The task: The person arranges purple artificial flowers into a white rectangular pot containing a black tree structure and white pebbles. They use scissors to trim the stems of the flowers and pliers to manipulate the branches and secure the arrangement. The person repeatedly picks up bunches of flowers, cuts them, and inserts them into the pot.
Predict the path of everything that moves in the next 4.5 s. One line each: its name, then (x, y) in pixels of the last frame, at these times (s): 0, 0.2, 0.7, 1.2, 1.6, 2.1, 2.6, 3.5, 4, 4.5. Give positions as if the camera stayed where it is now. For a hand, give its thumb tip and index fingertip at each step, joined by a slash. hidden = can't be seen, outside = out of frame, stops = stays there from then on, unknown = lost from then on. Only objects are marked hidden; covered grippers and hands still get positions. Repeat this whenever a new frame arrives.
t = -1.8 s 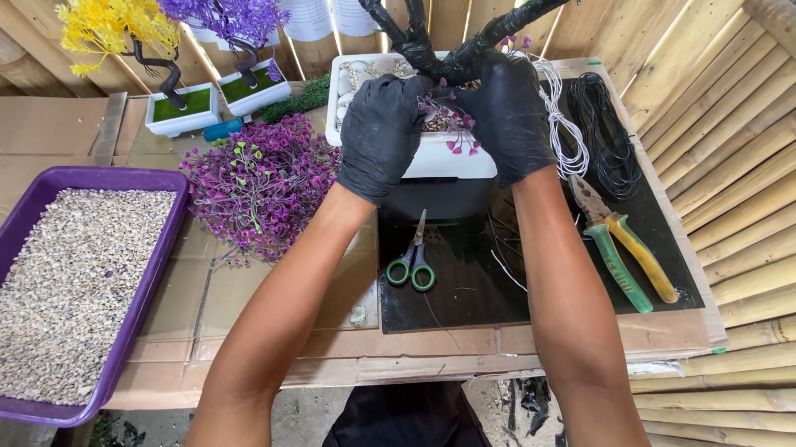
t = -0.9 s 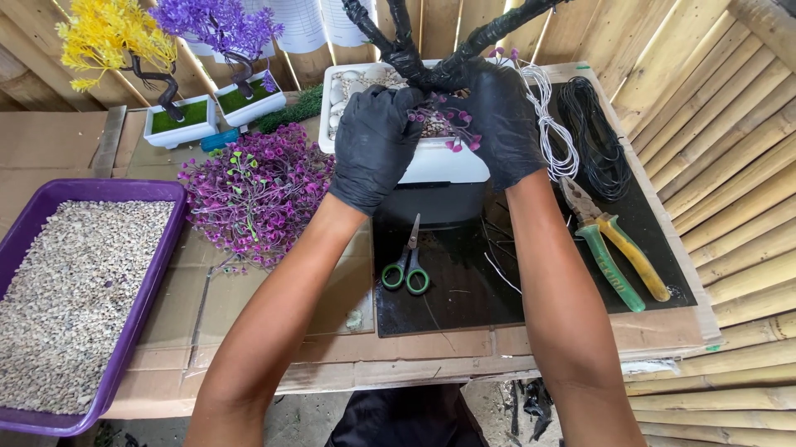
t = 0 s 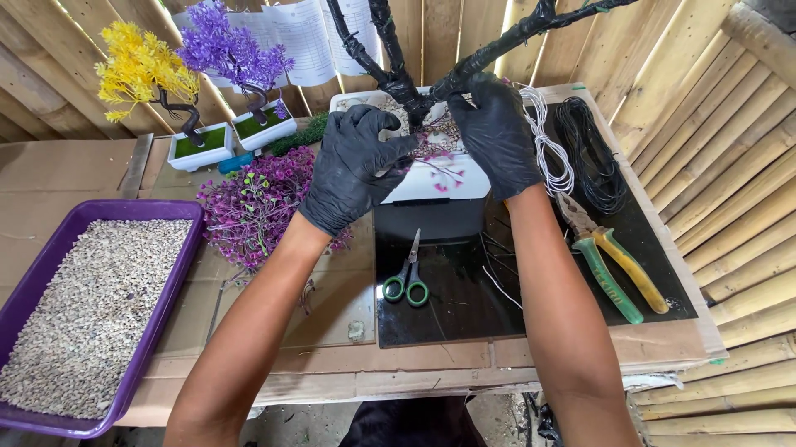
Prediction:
purple artificial flower sprig: (433, 156) (428, 171) (407, 170) (403, 171) (396, 172) (400, 159) (385, 173) (400, 176) (390, 173) (395, 151)
left hand: (404, 159)/(414, 141) (402, 166)/(409, 150) (393, 157)/(407, 149) (386, 156)/(394, 150) (360, 154)/(372, 128) (400, 186)/(401, 170) (377, 140)/(380, 130) (408, 133)/(401, 131) (400, 131)/(394, 129) (346, 113)/(357, 114)
right hand: (453, 95)/(452, 91) (443, 106)/(446, 97) (413, 112)/(428, 93) (408, 121)/(431, 102) (404, 126)/(439, 103) (403, 116)/(426, 109) (407, 121)/(417, 111) (410, 121)/(423, 105) (418, 112)/(425, 99) (448, 102)/(453, 89)

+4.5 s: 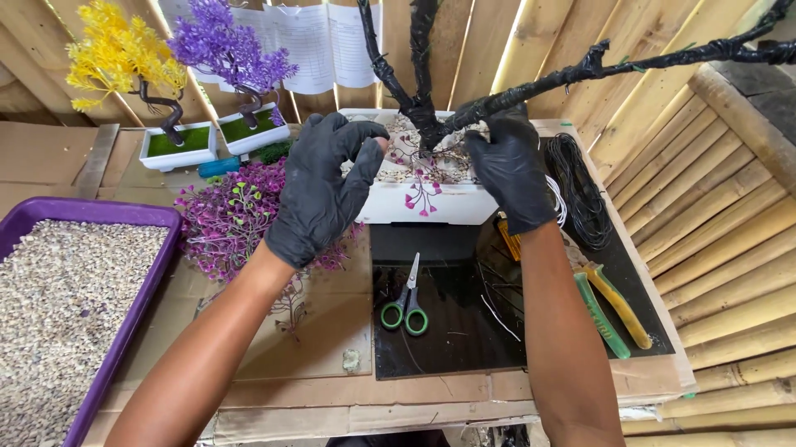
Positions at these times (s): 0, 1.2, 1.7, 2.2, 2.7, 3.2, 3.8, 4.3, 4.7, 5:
purple artificial flower sprig: (209, 302) (209, 302) (209, 302) (209, 302) (209, 302) (209, 302) (229, 309) (240, 305) (290, 270) (302, 243)
left hand: (378, 139)/(386, 139) (398, 218)/(413, 184) (318, 214)/(316, 203) (309, 225)/(303, 224) (265, 216)/(270, 205) (267, 232)/(266, 213) (270, 235)/(274, 212) (266, 216)/(273, 196) (270, 218)/(276, 196) (271, 214)/(264, 185)
right hand: (463, 131)/(468, 119) (499, 112)/(505, 100) (500, 129)/(494, 122) (521, 163)/(543, 185) (305, 279)/(308, 242) (317, 245)/(328, 234) (287, 314)/(277, 296) (325, 300)/(310, 280) (374, 277)/(355, 255) (377, 245)/(369, 224)

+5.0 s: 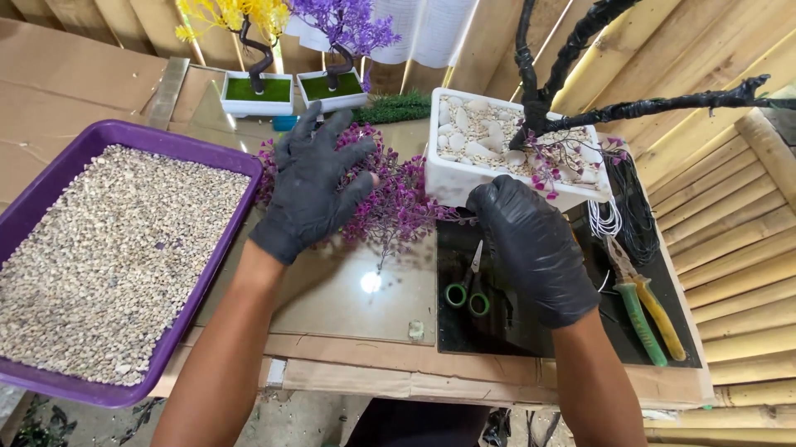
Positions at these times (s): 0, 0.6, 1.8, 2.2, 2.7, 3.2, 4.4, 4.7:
purple artificial flower sprig: (438, 216) (444, 216) (440, 206) (427, 201) (421, 209) (423, 220) (427, 200) (421, 198)
left hand: (376, 181)/(370, 152) (378, 223)/(377, 206) (396, 235)/(409, 218) (416, 219)/(424, 195) (410, 210)/(416, 199) (413, 253)/(408, 225) (407, 213)/(421, 199) (411, 222)/(422, 219)
right hand: (477, 229)/(475, 208) (480, 224)/(483, 199) (481, 173)/(484, 163) (432, 215)/(447, 174) (504, 209)/(450, 163) (455, 220)/(449, 212) (447, 203)/(442, 197) (426, 190)/(426, 179)

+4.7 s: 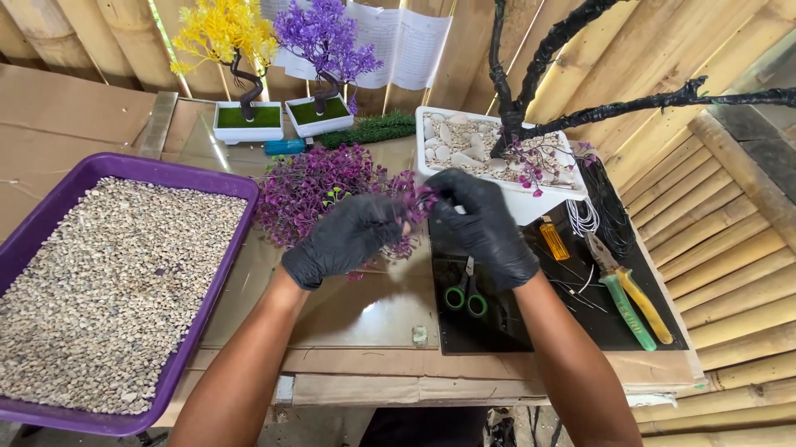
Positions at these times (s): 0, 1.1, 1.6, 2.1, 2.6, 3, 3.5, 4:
purple artificial flower sprig: (419, 199) (437, 181) (446, 185) (366, 182) (380, 128) (484, 48) (427, 54) (447, 47)
left hand: (408, 227)/(418, 223) (397, 228)/(397, 212) (399, 211)/(403, 180) (374, 181)/(381, 179) (416, 168)/(432, 143) (498, 106)/(491, 102) (449, 105)/(443, 107) (480, 99)/(472, 90)
right hand: (420, 197)/(419, 186) (450, 163)/(441, 166) (477, 166)/(467, 173) (594, 193)/(562, 179) (654, 129)/(657, 133) (572, 135)/(596, 113) (554, 132)/(569, 114) (555, 123)/(563, 107)

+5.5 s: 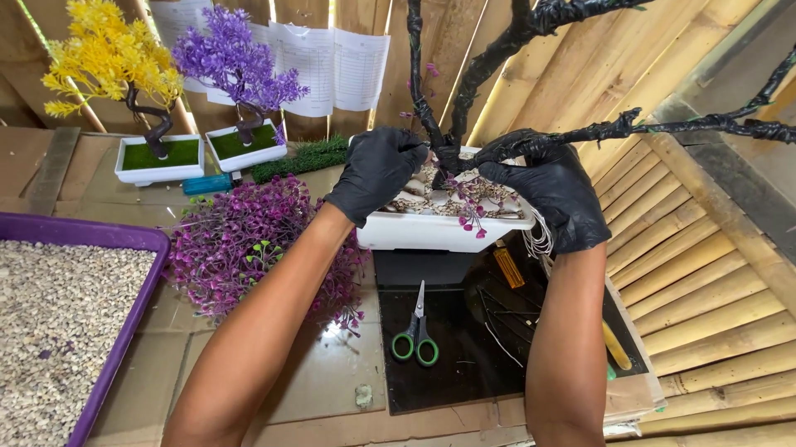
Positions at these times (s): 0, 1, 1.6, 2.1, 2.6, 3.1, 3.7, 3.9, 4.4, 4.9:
purple artificial flower sprig: (422, 102) (420, 112) (415, 116) (422, 114) (423, 114) (422, 112) (410, 141) (414, 153) (423, 161) (427, 168)
left hand: (429, 150)/(429, 156) (430, 148)/(419, 163) (434, 150)/(425, 160) (433, 152)/(427, 163) (431, 155)/(426, 163) (433, 151)/(418, 170) (389, 128)/(391, 121) (412, 162)/(419, 135) (434, 167)/(441, 154) (434, 169)/(434, 161)
right hand: (466, 169)/(476, 156) (481, 171)/(481, 156) (476, 172)/(474, 157) (474, 173)/(472, 158) (453, 173)/(463, 157) (474, 174)/(470, 156) (486, 179)/(481, 150) (483, 181)/(477, 151) (477, 175)/(472, 158) (455, 174)/(464, 161)

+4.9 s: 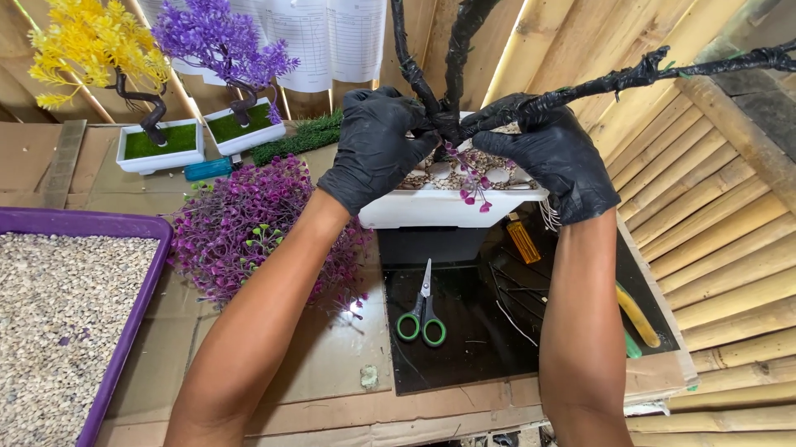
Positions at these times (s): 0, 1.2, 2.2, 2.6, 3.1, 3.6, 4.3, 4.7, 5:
purple artificial flower sprig: (425, 137) (404, 123) (410, 123) (422, 124) (410, 111) (423, 127) stops
left hand: (432, 138)/(432, 128) (394, 123)/(416, 96) (408, 142)/(405, 126) (416, 123)/(406, 113) (413, 99)/(422, 93) (412, 130)/(422, 119) (426, 132)/(428, 114) (433, 135)/(426, 116) (437, 134)/(426, 116)
right hand: (452, 142)/(462, 126) (482, 143)/(472, 115) (479, 133)/(480, 124) (480, 131)/(481, 124) (477, 129)/(479, 117) (472, 129)/(479, 118) (464, 134)/(480, 124) (457, 131)/(476, 124) (459, 141)/(477, 134)

